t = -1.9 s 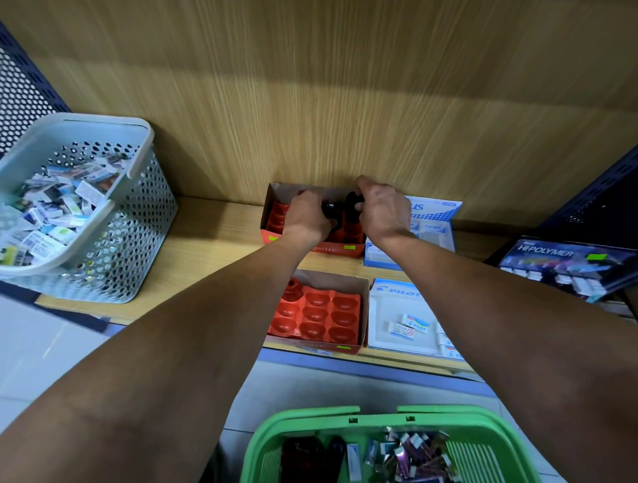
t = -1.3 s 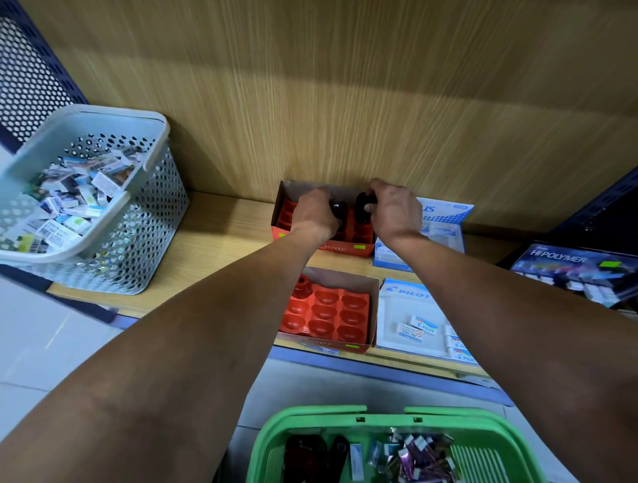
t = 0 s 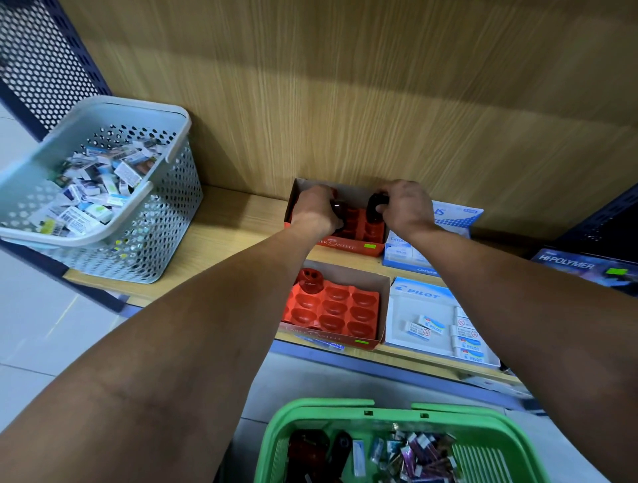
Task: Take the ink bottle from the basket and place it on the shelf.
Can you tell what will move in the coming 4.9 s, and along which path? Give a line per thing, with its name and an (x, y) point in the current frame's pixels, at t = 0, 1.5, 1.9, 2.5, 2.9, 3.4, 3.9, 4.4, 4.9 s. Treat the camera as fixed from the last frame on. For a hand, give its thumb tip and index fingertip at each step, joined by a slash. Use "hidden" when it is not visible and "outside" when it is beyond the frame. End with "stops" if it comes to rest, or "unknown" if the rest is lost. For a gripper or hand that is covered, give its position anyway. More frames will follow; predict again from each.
black ink bottle: (338, 211) (317, 208) (270, 256) (285, 292) (295, 299) (320, 301) (314, 296) (302, 293) (322, 292)
black ink bottle: (377, 206) (345, 223) (306, 265) (335, 278) (339, 284) (364, 287) (348, 286) (337, 290) (337, 286)
left hand: (338, 223)/(334, 207) (316, 224)/(318, 204) (270, 280)/(266, 264) (286, 315)/(283, 296) (297, 319)/(293, 302) (325, 325)/(319, 302) (320, 314)/(313, 296) (310, 309)/(297, 292) (326, 323)/(317, 305)
right hand: (381, 205)/(381, 194) (341, 227)/(346, 213) (306, 277)/(309, 260) (337, 287)/(338, 269) (354, 296)/(341, 273) (365, 301)/(366, 272) (349, 296)/(350, 279) (342, 304)/(339, 292) (342, 298)/(333, 287)

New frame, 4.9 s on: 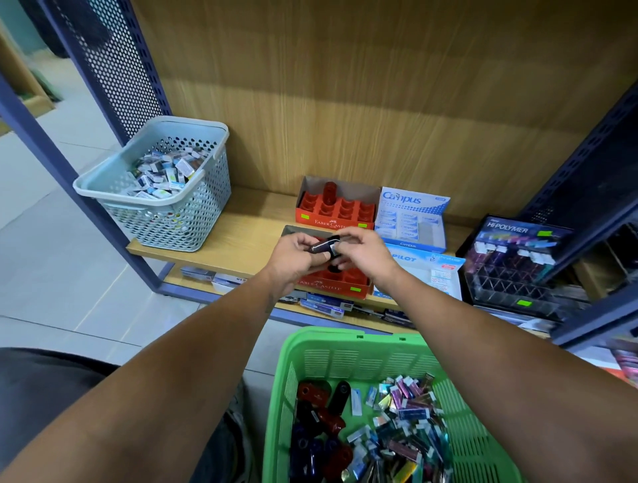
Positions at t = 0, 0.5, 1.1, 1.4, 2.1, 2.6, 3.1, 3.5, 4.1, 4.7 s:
black ink bottle: (325, 246) (338, 263) (334, 264) stops
red ink bottle: hidden hidden hidden hidden hidden hidden hidden hidden (347, 379) (349, 295)
red ink bottle: hidden hidden hidden hidden hidden hidden hidden hidden (359, 402) (370, 307)
slim black ink bottle: (339, 398) (339, 398) (339, 398) (339, 398) (339, 398) (340, 409) (341, 419) (342, 427) (367, 370) (388, 275)
left hand: (328, 262)/(321, 250) (308, 281)/(315, 280) (303, 267)/(312, 269) (302, 276)/(312, 267) (331, 405)/(324, 396) (316, 398)/(320, 389) (324, 399)/(330, 383) (329, 415)/(327, 410) (342, 391)/(343, 380) (356, 288)/(355, 287)
right hand: (339, 246)/(332, 237) (340, 266)/(337, 252) (341, 270)/(335, 263) (350, 267)/(337, 254) (363, 398)/(360, 397) (352, 407)/(329, 383) (353, 411)/(346, 398) (341, 457)/(344, 433) (372, 400)/(366, 386) (369, 294)/(371, 285)

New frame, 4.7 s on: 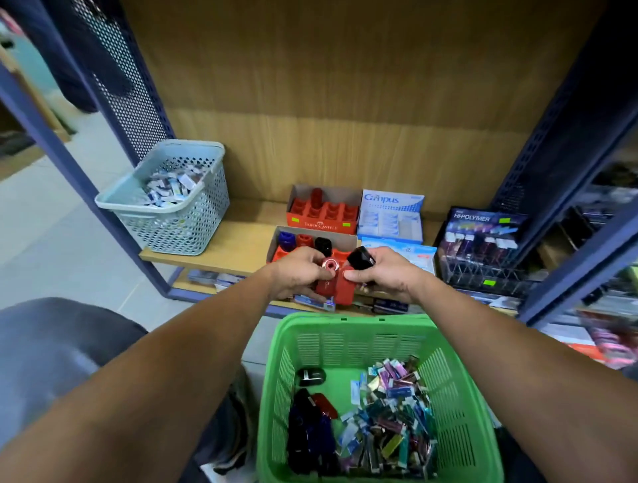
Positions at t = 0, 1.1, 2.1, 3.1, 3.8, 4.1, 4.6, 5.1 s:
red ink bottle: (327, 278) (302, 197) (310, 201) (313, 205) hidden hidden hidden hidden
red ink bottle: (345, 286) (314, 209) (315, 201) stops
slim black ink bottle: (360, 259) (317, 194) (328, 200) (333, 205) (331, 195) (328, 195) (330, 197) (331, 200)
left hand: (333, 271)/(332, 271) (305, 203)/(305, 197) (307, 205)/(308, 199) (307, 207)/(315, 200) (303, 203)/(311, 199) (302, 203)/(309, 204) stops
right hand: (343, 275)/(346, 269) (320, 198)/(317, 190) (321, 208)/(324, 201) (335, 206)/(337, 197) (339, 194)/(336, 188) (339, 194)/(331, 190) stops

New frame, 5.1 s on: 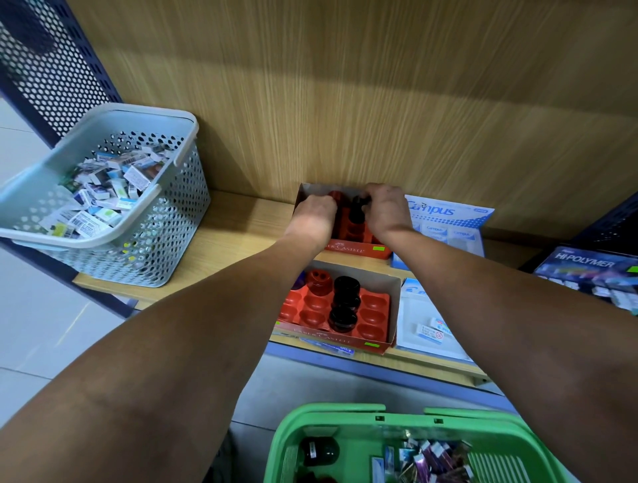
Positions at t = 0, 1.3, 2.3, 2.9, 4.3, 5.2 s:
black ink bottle: (320, 450) hidden (330, 445) hidden (282, 278) (386, 286)
red ink bottle: hidden outside hidden outside (313, 298) hidden
left hand: (313, 219)/(323, 215) outside (327, 457)/(325, 451) (368, 480)/(357, 480) (280, 288)/(279, 276) (334, 300)/(344, 277)
right hand: (372, 208)/(362, 198) outside outside/(332, 480) outside/(379, 482) (325, 300)/(322, 292) (388, 292)/(389, 273)

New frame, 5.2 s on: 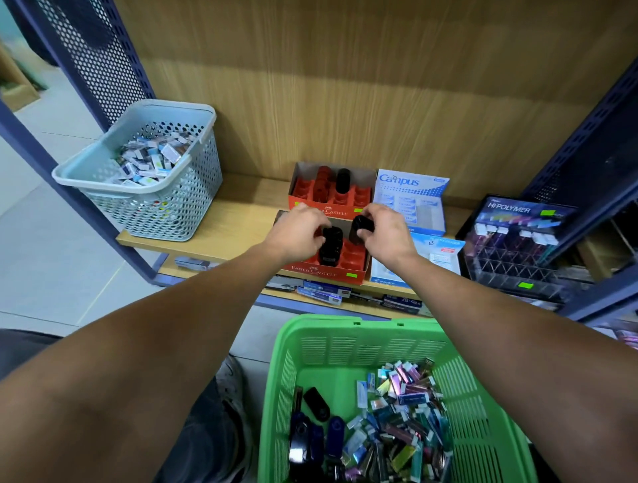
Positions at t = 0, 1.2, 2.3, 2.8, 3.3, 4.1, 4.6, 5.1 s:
black ink bottle: (361, 228) (354, 240) stops
slim black ink bottle: hidden hidden hidden hidden (344, 381) (332, 235) (331, 182) (329, 182)
slim black ink bottle: hidden hidden hidden (338, 416) (359, 379) (364, 255) (366, 187) (344, 184)
left hand: (321, 235)/(329, 221) (323, 362)/(328, 356) (316, 444)/(309, 434) unknown
right hand: (361, 231)/(362, 217) (360, 359)/(354, 358) (340, 468)/(333, 464) (339, 435)/(336, 423) (359, 385)/(360, 380) (375, 254)/(376, 246) (374, 189)/(377, 179) (351, 186)/(349, 178)

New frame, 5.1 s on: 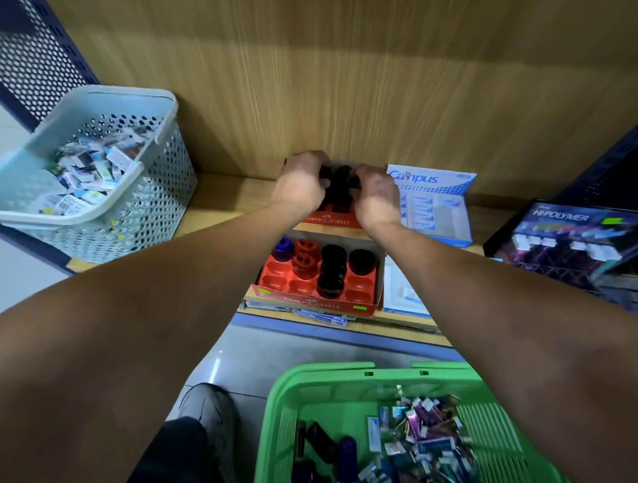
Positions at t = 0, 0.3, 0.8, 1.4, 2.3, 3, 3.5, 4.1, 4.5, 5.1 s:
slim black ink bottle: (327, 183) (322, 186) (328, 189) (344, 187) stops
slim black ink bottle: (346, 187) (339, 190) (344, 191) (343, 200) stops
slim black ink bottle: (321, 441) (321, 441) (321, 441) (321, 441) (321, 441) (321, 441) (326, 437) (332, 432) (337, 429) (364, 375)
blue ink bottle: (346, 458) (346, 458) (346, 458) (346, 458) (346, 458) (346, 458) (349, 452) (353, 445) (356, 439) (399, 392)
left hand: (321, 181)/(326, 167) (317, 184)/(322, 168) (324, 187)/(330, 171) (304, 207)/(313, 191) (303, 221)/(308, 218) (341, 435)/(342, 432) (331, 458)/(336, 429) (333, 439)/(334, 421) (334, 442)/(333, 428) (376, 369)/(366, 377)
right hand: (355, 190)/(353, 178) (355, 187)/(347, 182) (347, 191)/(335, 169) (354, 198)/(348, 180) (367, 204)/(356, 185) (380, 436)/(372, 430) (352, 478)/(343, 438) (338, 476)/(340, 429) (361, 452)/(364, 434) (393, 382)/(385, 366)

